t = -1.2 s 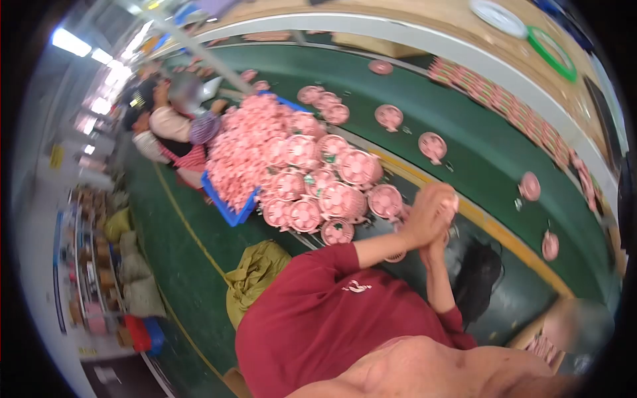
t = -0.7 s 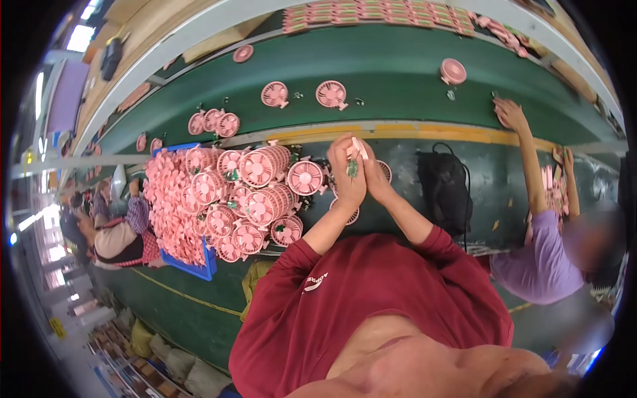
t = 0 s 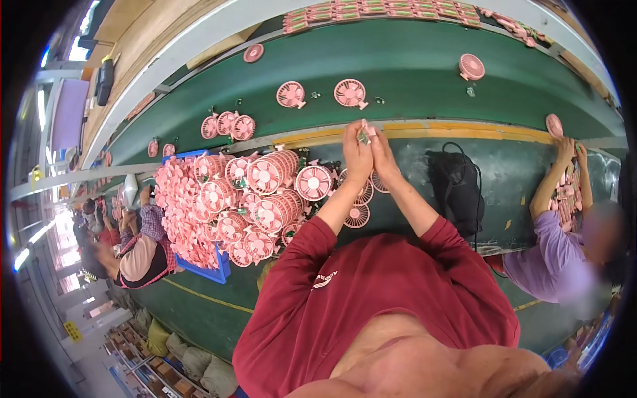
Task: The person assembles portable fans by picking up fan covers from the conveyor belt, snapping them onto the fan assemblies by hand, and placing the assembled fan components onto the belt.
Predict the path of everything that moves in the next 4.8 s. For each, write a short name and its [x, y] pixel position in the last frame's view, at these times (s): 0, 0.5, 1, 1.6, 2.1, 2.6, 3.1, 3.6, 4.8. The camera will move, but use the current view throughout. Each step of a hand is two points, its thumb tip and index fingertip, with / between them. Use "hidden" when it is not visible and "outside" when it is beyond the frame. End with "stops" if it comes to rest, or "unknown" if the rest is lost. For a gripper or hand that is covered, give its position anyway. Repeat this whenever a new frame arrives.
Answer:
pink fan head with cover: [366, 132] [408, 94] [417, 93] [428, 92] stops
pink fan assembly: [349, 94] [349, 94] [349, 94] [349, 94] [393, 91] [395, 101] [387, 138] [384, 145] [460, 72]
pink fan assembly: [291, 95] [291, 95] [291, 95] [291, 95] [291, 95] [291, 95] [291, 95] [291, 95] [394, 107]
pink round fan cover: [253, 53] hidden hidden [355, 92] [399, 116] [400, 114] [373, 142] [368, 142] hidden
left hand: [365, 130]/[363, 126] [297, 76]/[286, 66] [293, 81]/[291, 73] [361, 77]/[353, 82] [389, 82]/[391, 71] [382, 97]/[380, 87] [369, 120]/[385, 123] [362, 133]/[375, 127] [389, 97]/[395, 87]
right hand: [372, 135]/[368, 127] [398, 113]/[416, 95] [395, 130]/[402, 122] [394, 112]/[413, 87] [387, 119]/[408, 94] [392, 118]/[418, 99] [378, 155]/[387, 121] [380, 158]/[384, 127] [381, 186]/[378, 161]

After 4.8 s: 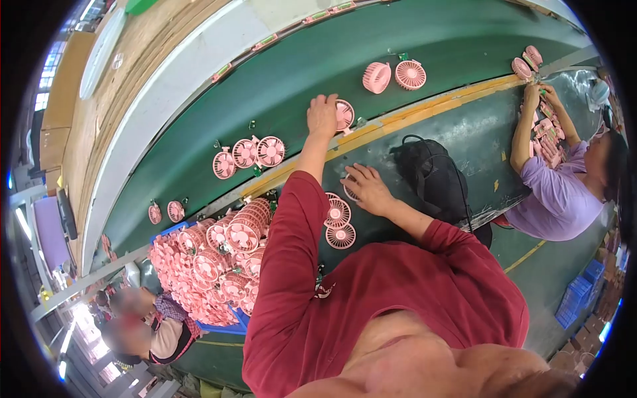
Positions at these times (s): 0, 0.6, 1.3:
pink fan assembly: [340, 115] [332, 162] [321, 196]
pink round fan cover: [353, 187] [348, 152] [330, 192]
left hand: [331, 111]/[334, 97] [324, 162]/[326, 152] [322, 198]/[316, 187]
right hand: [354, 202]/[342, 180] [348, 147]/[347, 131] [331, 204]/[324, 181]

